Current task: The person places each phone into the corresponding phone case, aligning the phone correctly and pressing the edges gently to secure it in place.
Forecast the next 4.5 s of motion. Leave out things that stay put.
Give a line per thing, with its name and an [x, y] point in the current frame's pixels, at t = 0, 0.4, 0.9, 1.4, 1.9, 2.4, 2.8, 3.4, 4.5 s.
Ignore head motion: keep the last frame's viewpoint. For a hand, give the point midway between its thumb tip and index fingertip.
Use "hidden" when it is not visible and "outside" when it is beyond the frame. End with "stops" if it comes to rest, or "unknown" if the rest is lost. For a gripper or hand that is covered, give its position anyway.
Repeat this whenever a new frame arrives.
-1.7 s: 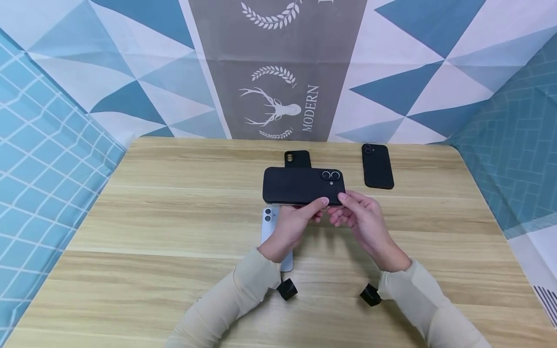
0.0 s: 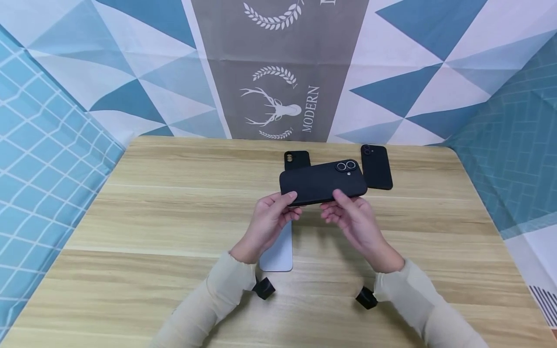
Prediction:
phone in black case: [323, 183] [325, 183] [326, 182] [325, 182] [326, 182] [329, 184] [326, 194] [319, 194] [322, 188]
left hand: [292, 199] [295, 199] [297, 201] [295, 204] [297, 204] [303, 211] [296, 200] [300, 206] [305, 199]
right hand: [330, 196] [319, 198] [320, 196] [316, 196] [318, 195] [328, 192] [334, 198] [324, 199] [333, 188]

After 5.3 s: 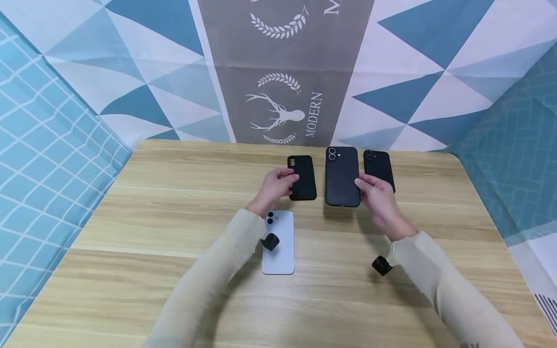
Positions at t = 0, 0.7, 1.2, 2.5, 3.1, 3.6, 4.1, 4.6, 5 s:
black phone case: [302, 178] [302, 178] [302, 178] [300, 176] [297, 175] [289, 172] [266, 169] [255, 174] [253, 178]
left hand: [291, 173] [291, 170] [294, 173] [287, 174] [283, 171] [275, 167] [251, 164] [239, 170] [237, 175]
right hand: [354, 176] [357, 169] [353, 170] [345, 178] [344, 181] [345, 184] [344, 187] [309, 201] [283, 218]

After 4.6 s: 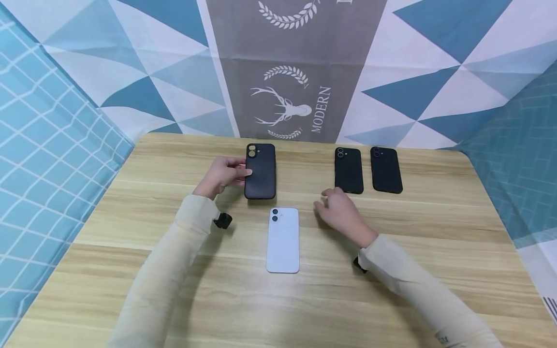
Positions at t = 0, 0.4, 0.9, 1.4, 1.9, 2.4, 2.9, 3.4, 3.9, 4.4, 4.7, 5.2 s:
black phone case: [260, 171] [258, 174] [256, 178] [252, 180] [249, 180] [249, 180] [248, 180] [248, 180] [248, 181] [252, 183] [256, 185] [263, 192]
white phone: [283, 240] [283, 240] [283, 240] [283, 240] [284, 240] [283, 242] [285, 242] [286, 243] [290, 238] [292, 229] [292, 226] [293, 221]
left hand: [244, 167] [241, 171] [239, 174] [235, 176] [232, 175] [231, 176] [231, 176] [231, 177] [229, 177] [233, 180] [237, 182] [245, 188]
right hand: [315, 199] [289, 217] [284, 221] [285, 220] [287, 220] [288, 226] [288, 222] [288, 227] [294, 222] [298, 213] [299, 210] [300, 204]

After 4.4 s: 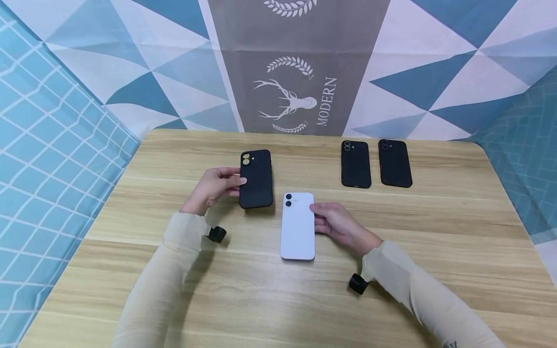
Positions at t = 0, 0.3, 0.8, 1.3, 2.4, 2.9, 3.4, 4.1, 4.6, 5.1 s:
black phone case: [257, 179] [260, 181] [268, 188] [271, 190] [283, 197] [288, 201] [292, 202] [295, 205] stops
white phone: [298, 225] [298, 222] [298, 218] [299, 210] [306, 209] [310, 211] [312, 210] stops
left hand: [237, 176] [241, 178] [249, 184] [253, 185] [265, 191] [271, 195] [275, 196] [278, 199] stops
right hand: [303, 209] [304, 206] [305, 200] [307, 194] [310, 189] stops

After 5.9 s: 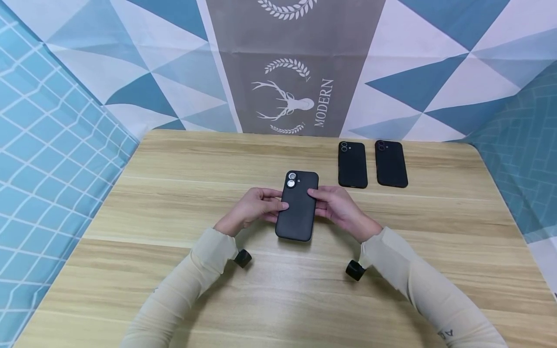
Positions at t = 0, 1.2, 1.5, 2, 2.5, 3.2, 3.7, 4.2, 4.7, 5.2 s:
black phone case: [297, 206] [311, 218] [313, 222] [315, 220] [307, 205] [292, 177] [296, 177] [297, 176] [298, 171] [294, 175]
white phone: [297, 206] [311, 218] [313, 222] [315, 220] [307, 205] [292, 177] [296, 177] [297, 176] [298, 171] [294, 175]
left hand: [282, 203] [282, 192] [287, 199] [288, 199] [277, 190] [259, 176] [261, 176] [262, 174] [275, 176] [286, 182]
right hand: [303, 191] [303, 197] [303, 200] [299, 197] [309, 187] [315, 198] [321, 193] [311, 196] [311, 191] [307, 196]

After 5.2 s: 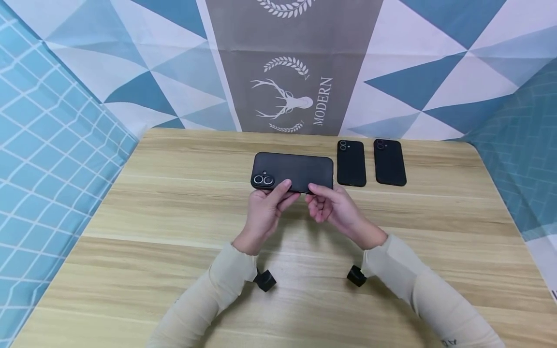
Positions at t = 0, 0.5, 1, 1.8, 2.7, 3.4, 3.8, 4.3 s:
black phone case: [292, 173] [287, 175] [292, 172] [293, 177] [313, 202] [311, 189] [313, 175] [310, 177]
white phone: [292, 173] [287, 175] [292, 172] [293, 177] [313, 202] [311, 189] [313, 175] [310, 177]
left hand: [284, 180] [277, 181] [283, 179] [280, 185] [295, 204] [292, 190] [301, 189] [287, 188]
right hand: [305, 194] [311, 182] [316, 180] [315, 174] [316, 170] [332, 167] [339, 164] [337, 175]

